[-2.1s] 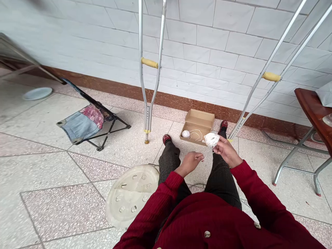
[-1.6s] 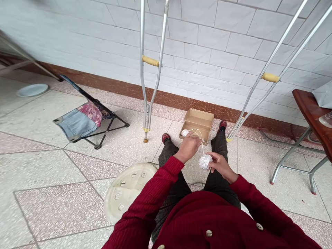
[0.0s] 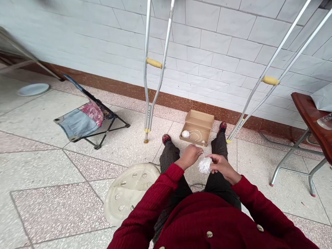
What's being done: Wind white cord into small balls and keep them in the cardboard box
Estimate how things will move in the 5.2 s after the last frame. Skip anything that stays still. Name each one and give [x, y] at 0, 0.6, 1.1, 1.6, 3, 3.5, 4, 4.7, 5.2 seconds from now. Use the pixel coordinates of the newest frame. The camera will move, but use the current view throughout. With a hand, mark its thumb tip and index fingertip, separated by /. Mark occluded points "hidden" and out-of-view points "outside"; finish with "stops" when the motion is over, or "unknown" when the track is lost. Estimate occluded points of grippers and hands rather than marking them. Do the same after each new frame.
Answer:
white cord ball: [205, 165] [211, 139] [210, 158] [209, 169] [213, 159] [211, 173] [216, 147] [211, 162] [213, 166]
right hand: [209, 166]/[205, 159] [214, 142]/[212, 138] [211, 160]/[212, 155] [212, 170]/[210, 165] [214, 161]/[216, 156] [214, 174]/[211, 167] [219, 148]/[220, 146] [213, 168]/[210, 153] [216, 173]/[213, 158]

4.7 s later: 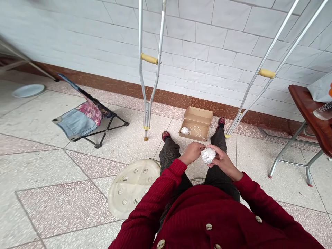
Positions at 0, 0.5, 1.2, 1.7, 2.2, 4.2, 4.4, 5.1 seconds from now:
white cord ball: [209, 155] [210, 158] [215, 144] [209, 157] [211, 149] [207, 163] [206, 163] [205, 166]
left hand: [203, 149]/[206, 152] [204, 151]/[204, 155] [213, 148]/[209, 150] [203, 153]/[203, 157] [209, 153]/[207, 156] [200, 152]/[199, 156] [204, 148]/[201, 152] [203, 148]/[200, 151]
right hand: [210, 160]/[207, 147] [213, 165]/[210, 151] [213, 148]/[217, 144] [211, 162]/[211, 153] [210, 152]/[214, 149] [211, 167]/[209, 158] [208, 164]/[210, 159] [209, 169]/[208, 162]

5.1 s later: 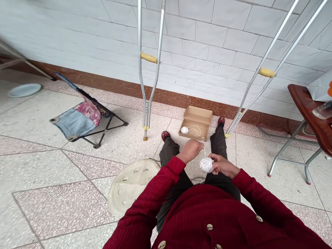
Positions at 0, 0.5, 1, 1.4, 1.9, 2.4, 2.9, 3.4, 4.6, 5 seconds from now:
white cord ball: [206, 165] [211, 140] [207, 153] [205, 156] [208, 134] [210, 140] [210, 142] [209, 152] [211, 144] [210, 146]
left hand: [204, 147]/[200, 151] [204, 153]/[204, 159] unknown
right hand: [210, 168]/[209, 161] [212, 145]/[215, 140] [209, 160]/[206, 144] [206, 166]/[205, 150] [205, 141]/[210, 135] [211, 147]/[210, 136] [208, 148]/[212, 142] [212, 158]/[210, 149] [212, 151]/[212, 138] [212, 156]/[208, 140]

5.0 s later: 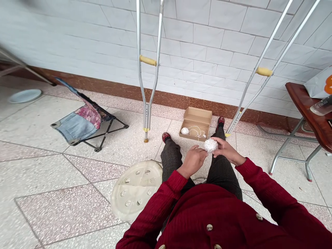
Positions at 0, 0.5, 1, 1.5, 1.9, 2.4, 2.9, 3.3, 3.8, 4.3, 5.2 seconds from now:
white cord ball: [211, 145] [212, 141] [207, 150] [209, 152] [208, 147] [208, 158] [211, 131] [206, 128] [208, 151] [211, 131] [213, 124]
left hand: [207, 155]/[208, 158] [206, 153]/[206, 159] [201, 155]/[203, 160] [206, 150]/[204, 154] [204, 155]/[204, 158] [205, 144]/[203, 149] [206, 142]/[206, 148] [205, 142]/[206, 146] [204, 142]/[205, 146] [205, 142]/[207, 144] [211, 148]/[212, 140]
right hand: [212, 154]/[209, 139] [211, 146]/[213, 140] [208, 153]/[208, 148] [206, 155]/[211, 152] [211, 152]/[210, 145] [208, 162]/[209, 156] [210, 134]/[214, 130] [209, 133]/[208, 123] [210, 156]/[207, 146] [211, 133]/[212, 127] [217, 124]/[214, 123]

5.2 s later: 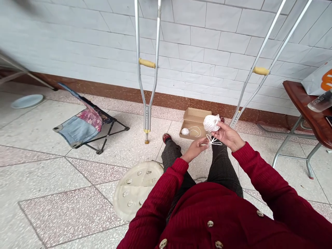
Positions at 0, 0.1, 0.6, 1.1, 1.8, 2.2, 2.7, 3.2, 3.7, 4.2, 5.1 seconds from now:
white cord ball: [211, 123] [212, 123] [235, 110] [240, 107] [212, 123] [211, 127] [208, 149] [205, 151] [211, 131] [204, 157] [206, 158]
left hand: [210, 147]/[211, 139] [212, 146]/[212, 143] [196, 143]/[197, 144] [181, 134]/[182, 137] [217, 139]/[219, 148] [209, 144]/[211, 156] [200, 150]/[200, 156] [206, 138]/[203, 140] [206, 147]/[205, 154] [202, 144]/[200, 148] [203, 144]/[200, 149]
right hand: [215, 123]/[212, 122] [216, 122]/[213, 121] [238, 109]/[237, 109] [243, 108]/[241, 106] [213, 127]/[213, 116] [210, 130]/[211, 123] [211, 154]/[205, 145] [205, 155]/[205, 147] [212, 133]/[213, 131] [204, 159]/[207, 155] [208, 161]/[209, 158]

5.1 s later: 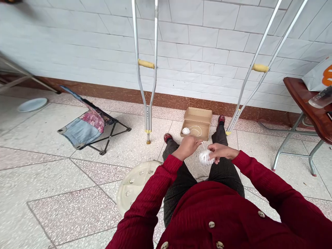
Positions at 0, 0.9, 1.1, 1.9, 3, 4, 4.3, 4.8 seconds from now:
white cord ball: [206, 156] [208, 149] [207, 152] [209, 160] [205, 157] [211, 131] [205, 154] [209, 144]
left hand: [203, 142]/[201, 147] [201, 147]/[201, 153] [201, 142]/[199, 146] [200, 143]/[199, 148] [199, 142]/[200, 145] [208, 156]/[207, 161] [201, 148]/[201, 151] [204, 149]/[203, 154]
right hand: [208, 159]/[209, 156] [212, 150]/[208, 146] [207, 154]/[210, 150] [212, 162]/[207, 156] [208, 160]/[204, 152] [213, 131]/[213, 130] [208, 156]/[205, 151] [208, 145]/[210, 142]

